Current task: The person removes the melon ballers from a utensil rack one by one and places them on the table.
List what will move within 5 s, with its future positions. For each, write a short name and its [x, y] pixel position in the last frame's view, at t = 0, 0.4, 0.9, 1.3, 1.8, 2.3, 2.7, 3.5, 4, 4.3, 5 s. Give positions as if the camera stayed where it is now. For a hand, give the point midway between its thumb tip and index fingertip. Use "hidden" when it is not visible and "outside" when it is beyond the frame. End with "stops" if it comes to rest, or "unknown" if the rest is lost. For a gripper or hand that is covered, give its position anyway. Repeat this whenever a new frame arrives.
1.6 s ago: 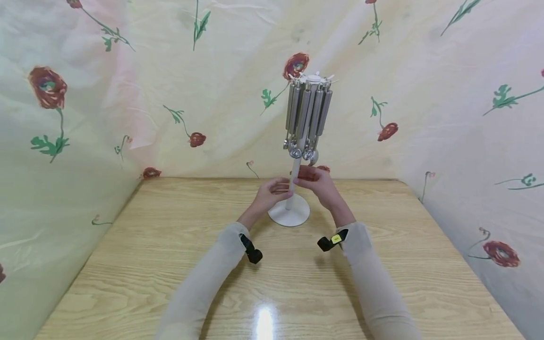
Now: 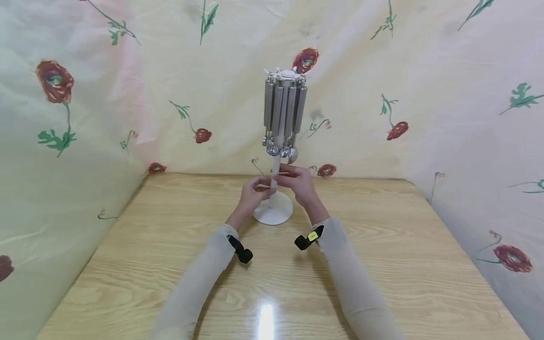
white utensil rack: [279, 146] [258, 144] [249, 143] stops
large steel melon baller: [298, 118] [275, 113] [266, 112] [262, 113] [259, 113] [259, 114] [259, 114] [259, 114] [258, 115] [257, 114] [264, 112]
medium steel melon baller: [289, 117] [265, 113] [254, 111] [249, 112] stops
round-headed steel melon baller: [276, 115] [253, 113] [242, 110] [237, 111] stops
left hand: [283, 186] [265, 184] [257, 182] [255, 181] [254, 182] [254, 182] [255, 176] stops
right hand: [284, 171] [266, 169] [257, 167] [254, 167] [253, 168] [256, 169] [277, 145] [272, 112] [266, 114] [265, 114] [273, 108]

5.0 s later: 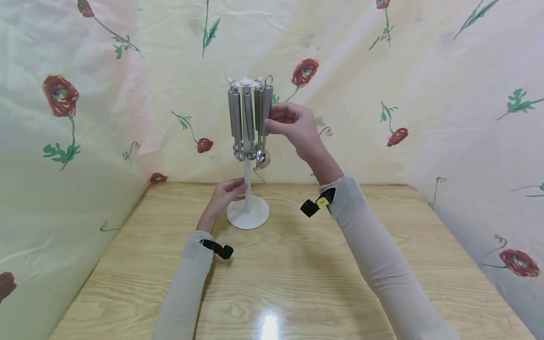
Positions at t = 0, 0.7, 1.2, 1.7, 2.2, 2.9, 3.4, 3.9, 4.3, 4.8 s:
large steel melon baller: [265, 120] [292, 152] [288, 181] [284, 198] [283, 203] [279, 210] [278, 213] stops
right hand: [274, 117] [299, 148] [297, 176] [292, 190] [292, 194] [287, 199] [286, 203] [285, 205] [284, 202] [283, 195]

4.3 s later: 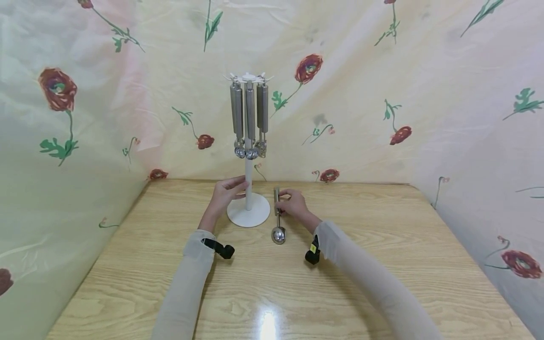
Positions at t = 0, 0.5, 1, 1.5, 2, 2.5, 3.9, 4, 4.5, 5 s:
small steel melon baller: [265, 116] [265, 116] [265, 116] [265, 116] [265, 116] [263, 116] [282, 137] [285, 145] [294, 175] [295, 197]
right hand: [286, 200] [285, 193] [281, 155] [278, 115] [273, 103] [272, 103] [292, 125] [295, 134] [304, 165] [304, 185]

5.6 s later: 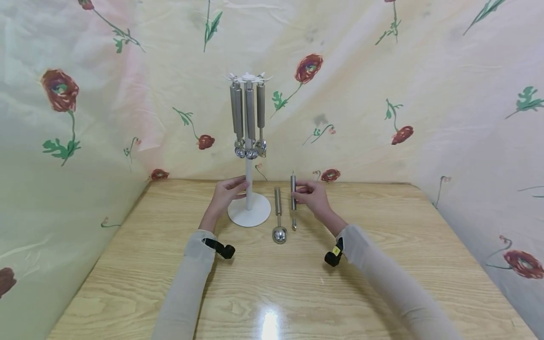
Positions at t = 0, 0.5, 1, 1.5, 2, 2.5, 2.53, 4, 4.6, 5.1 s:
right hand: [302, 189] [299, 193] [298, 197] [299, 198] [298, 199] [299, 199] [299, 199] [284, 146] [264, 114] [260, 113]

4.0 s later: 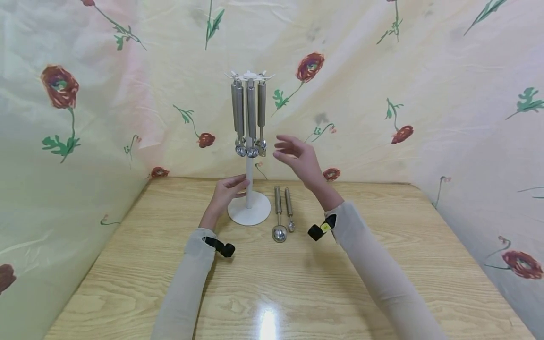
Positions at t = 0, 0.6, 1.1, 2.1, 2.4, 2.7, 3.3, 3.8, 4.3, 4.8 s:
medium steel melon baller: [252, 117] [252, 117] [252, 118] [251, 118] [250, 115] [257, 113] [292, 137] [309, 165] [309, 186] [304, 199]
right hand: [284, 145] [266, 113] [261, 111] [261, 110] [261, 106] [268, 104] [304, 127] [320, 154] [318, 176] [312, 189]

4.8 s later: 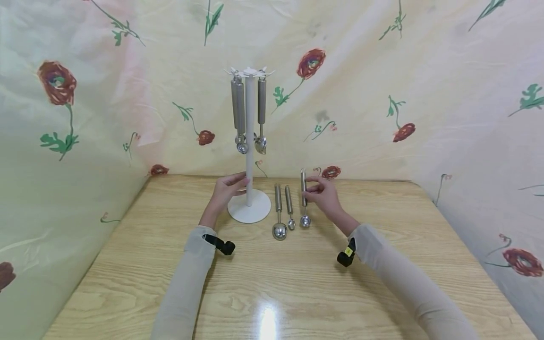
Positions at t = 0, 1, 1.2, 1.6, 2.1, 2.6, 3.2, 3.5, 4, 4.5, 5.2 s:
medium steel melon baller: [304, 197] [299, 205] stops
right hand: [313, 187] [307, 194] [307, 195] [306, 197] [305, 199] [306, 199] [306, 198] [306, 191] [295, 158] [277, 128] [256, 113]

